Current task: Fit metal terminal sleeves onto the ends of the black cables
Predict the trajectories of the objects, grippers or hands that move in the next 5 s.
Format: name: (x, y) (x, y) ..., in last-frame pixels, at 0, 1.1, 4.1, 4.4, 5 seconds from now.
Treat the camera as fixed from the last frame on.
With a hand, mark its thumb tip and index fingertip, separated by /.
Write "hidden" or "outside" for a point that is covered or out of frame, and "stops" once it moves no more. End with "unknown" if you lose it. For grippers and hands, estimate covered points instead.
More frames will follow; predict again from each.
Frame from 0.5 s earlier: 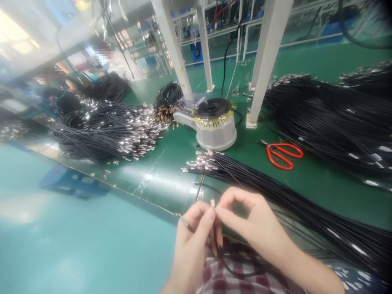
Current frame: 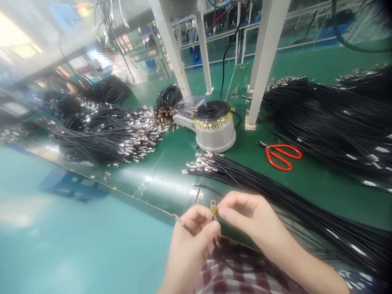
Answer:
black cable with metal plug: (216, 244) (223, 254) hidden hidden hidden
black cable with metal plug: hidden hidden (225, 232) (229, 243) (229, 250)
piece of yellow tape: hidden hidden (223, 203) (224, 216) (221, 217)
left hand: (221, 219)/(214, 224) (224, 219)/(220, 230) (228, 220)/(235, 226) (229, 223)/(234, 231) (232, 224)/(233, 239)
right hand: (217, 210)/(222, 222) (213, 212)/(217, 217) (221, 205)/(228, 210) (221, 214)/(231, 220) (219, 213)/(230, 224)

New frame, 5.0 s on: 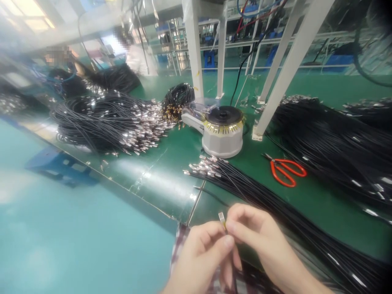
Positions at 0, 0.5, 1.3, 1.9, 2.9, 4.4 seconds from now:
black cable with metal plug: (232, 263) (232, 264) (229, 266) (230, 270) (231, 267) (207, 263)
piece of yellow tape: (225, 225) (224, 227) (229, 229) (225, 227) (226, 228) (201, 248)
left hand: (238, 235)/(235, 251) (236, 235)/(238, 249) (227, 226)/(238, 250) (232, 233)/(223, 242) (233, 234)/(224, 242) (202, 206)/(203, 199)
right hand: (224, 221)/(233, 234) (225, 221)/(232, 232) (238, 214)/(226, 217) (230, 224)/(236, 244) (224, 231)/(231, 236) (239, 220)/(243, 232)

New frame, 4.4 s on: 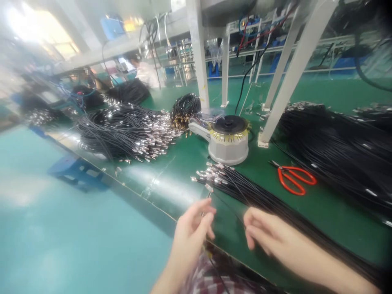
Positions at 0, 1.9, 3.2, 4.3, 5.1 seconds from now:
black cable with metal plug: (235, 214) hidden (256, 277) (256, 278) (249, 271)
piece of yellow tape: hidden (239, 187) (247, 236) (248, 237) (244, 232)
right hand: (247, 228)/(251, 240) (243, 176)/(240, 189) (249, 234)/(256, 243) (249, 234)/(258, 245) (248, 226)/(252, 245)

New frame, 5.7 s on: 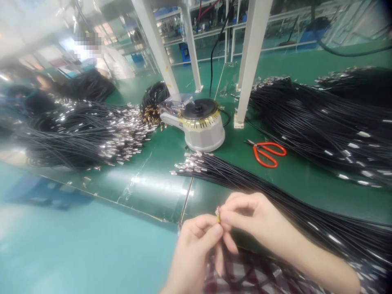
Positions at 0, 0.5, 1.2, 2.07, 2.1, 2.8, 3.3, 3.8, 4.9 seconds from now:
black cable with metal plug: (224, 260) (219, 260) (216, 256) hidden hidden hidden hidden hidden hidden
black cable with metal plug: hidden hidden hidden (217, 247) (218, 249) (217, 221) hidden hidden (224, 256)
piece of yellow tape: (219, 219) (216, 220) (206, 215) hidden hidden hidden hidden hidden hidden
piece of yellow tape: hidden hidden hidden hidden hidden hidden hidden (210, 186) (209, 216)
left hand: (228, 222)/(230, 234) (225, 226)/(219, 235) (213, 223)/(210, 218) (220, 222)/(223, 232) (222, 223)/(223, 233) (227, 227)/(216, 232) unknown
right hand: (219, 214)/(226, 231) (217, 218)/(220, 229) (228, 190)/(230, 191) (229, 232)/(231, 242) (226, 223)/(228, 232) (222, 110)/(222, 113) (210, 92)/(211, 92) (211, 179)/(211, 188) (209, 217)/(214, 223)

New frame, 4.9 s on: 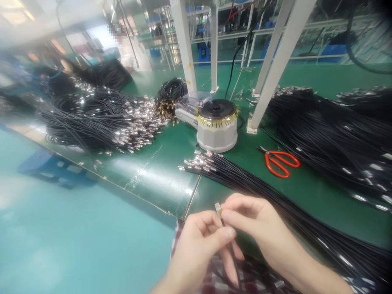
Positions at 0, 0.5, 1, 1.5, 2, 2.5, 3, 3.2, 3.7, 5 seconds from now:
black cable with metal plug: (233, 255) (232, 252) (228, 247) (228, 254) (227, 254) (229, 254) (231, 258) (230, 260) (210, 252) hidden
piece of yellow tape: (220, 214) (220, 211) (221, 208) (223, 211) (220, 213) (222, 211) (222, 214) (223, 217) (203, 216) hidden
left hand: (234, 228)/(227, 240) (230, 219)/(231, 229) (218, 204)/(228, 223) (232, 218)/(219, 225) (230, 217)/(215, 227) (230, 216)/(221, 226) (231, 218)/(230, 228) (232, 221)/(230, 238) (202, 208)/(208, 222) (225, 209)/(231, 212)
right hand: (220, 214)/(224, 221) (220, 208)/(225, 217) (231, 195)/(222, 201) (226, 206)/(237, 225) (224, 214)/(228, 217) (225, 206)/(240, 226) (221, 213)/(227, 217) (222, 217)/(227, 220) (238, 188)/(238, 189) (239, 227)/(239, 238)

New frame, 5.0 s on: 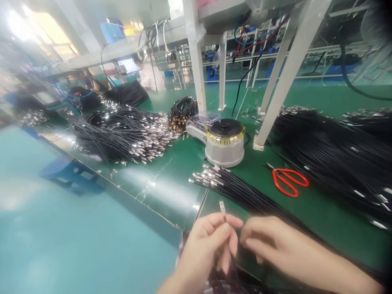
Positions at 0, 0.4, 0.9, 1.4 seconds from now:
red-handled scissors: (287, 180) (287, 180) (286, 180) (313, 252)
black cable with metal plug: (232, 253) (234, 257) (267, 260) (240, 248)
left hand: (234, 224)/(240, 228) (235, 223)/(244, 237) (245, 231)/(247, 229) (260, 246)/(265, 249)
right hand: (248, 245)/(248, 257) (237, 205)/(236, 209) (292, 186)/(287, 183) (296, 264)/(312, 255)

